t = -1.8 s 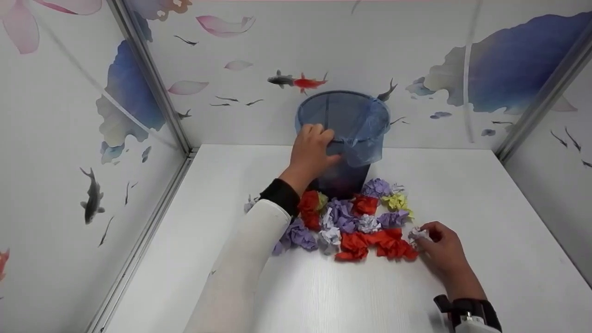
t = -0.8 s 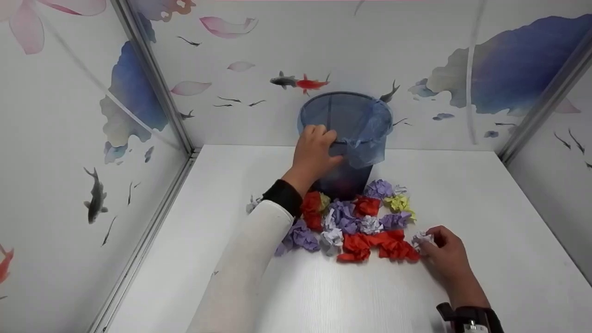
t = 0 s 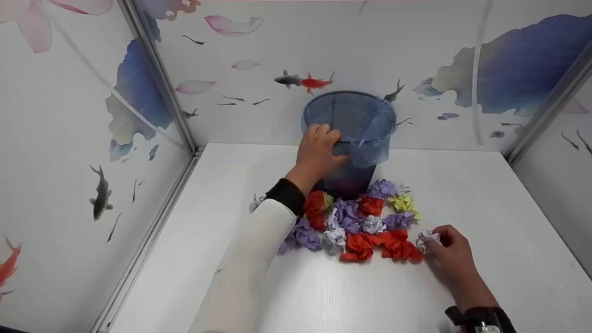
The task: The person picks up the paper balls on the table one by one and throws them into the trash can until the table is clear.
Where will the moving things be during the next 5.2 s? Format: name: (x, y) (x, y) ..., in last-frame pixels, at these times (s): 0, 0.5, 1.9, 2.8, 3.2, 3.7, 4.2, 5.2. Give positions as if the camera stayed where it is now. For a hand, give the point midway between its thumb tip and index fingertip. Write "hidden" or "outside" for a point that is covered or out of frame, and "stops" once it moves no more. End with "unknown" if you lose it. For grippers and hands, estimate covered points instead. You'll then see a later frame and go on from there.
white crumpled paper ball: (427, 240) (437, 215) (405, 95) (368, 102) (366, 109) hidden hidden hidden
right hand: (431, 236) (441, 210) (409, 94) (371, 100) (370, 106) (378, 113) (402, 136) (398, 232)

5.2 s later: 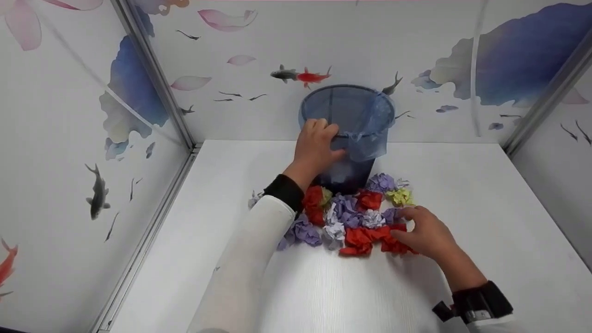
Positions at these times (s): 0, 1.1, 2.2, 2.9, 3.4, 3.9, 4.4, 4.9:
red crumpled paper ball: (395, 240) (396, 240) (398, 241) (399, 245) (399, 245) (410, 222) (412, 167) (399, 103)
right hand: (397, 226) (394, 242) (402, 245) (402, 248) (402, 247) (411, 225) (413, 171) (403, 109)

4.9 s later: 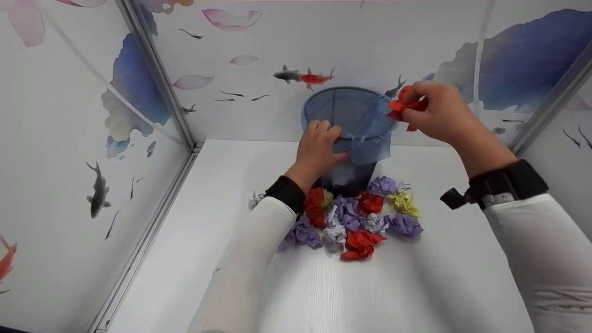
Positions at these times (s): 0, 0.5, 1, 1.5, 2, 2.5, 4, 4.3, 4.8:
red crumpled paper ball: (404, 106) (381, 82) (368, 91) (362, 99) hidden hidden hidden hidden hidden
right hand: (407, 112) (381, 89) (371, 99) (365, 107) (378, 121) (418, 161) (406, 232) (409, 232) (413, 231)

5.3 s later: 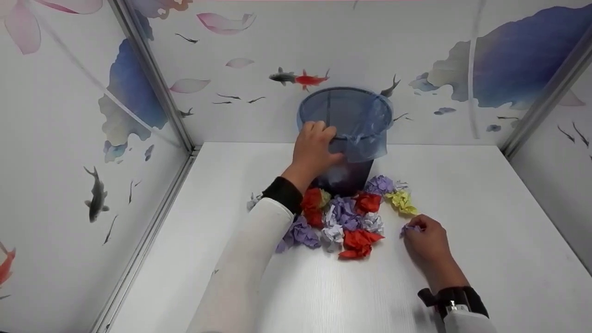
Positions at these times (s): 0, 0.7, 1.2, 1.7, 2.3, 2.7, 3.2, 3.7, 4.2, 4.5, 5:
purple crumpled paper ball: (409, 229) (408, 234) (418, 213) (415, 157) (385, 101) (361, 98) (362, 109) hidden hidden hidden hidden
right hand: (411, 228) (409, 233) (417, 214) (415, 159) (385, 107) (362, 104) (362, 113) (367, 120) (402, 132) (408, 149) (405, 188)

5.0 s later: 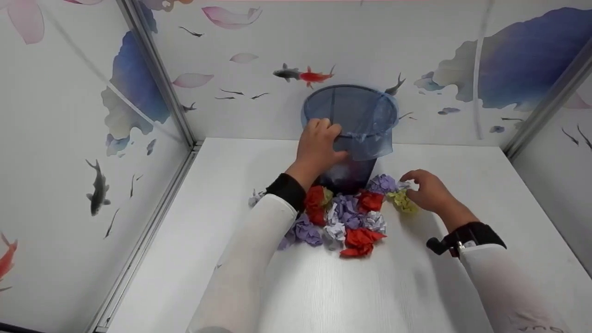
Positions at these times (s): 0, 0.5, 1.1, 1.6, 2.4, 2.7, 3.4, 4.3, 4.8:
yellow crumpled paper ball: (402, 201) (401, 204) (402, 209) (402, 211) (405, 214) (408, 212) (411, 217) (418, 213) (430, 188)
right hand: (407, 187) (404, 204) (401, 213) (401, 217) (412, 221) (412, 218) (413, 221) (419, 215) (429, 191)

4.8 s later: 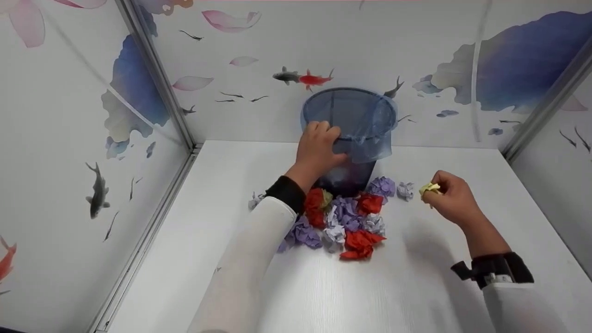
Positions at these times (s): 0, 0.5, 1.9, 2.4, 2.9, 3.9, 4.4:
yellow crumpled paper ball: (429, 191) (431, 139) (359, 112) hidden hidden hidden hidden
right hand: (428, 194) (432, 144) (364, 116) (363, 126) (389, 116) (411, 173) (405, 188)

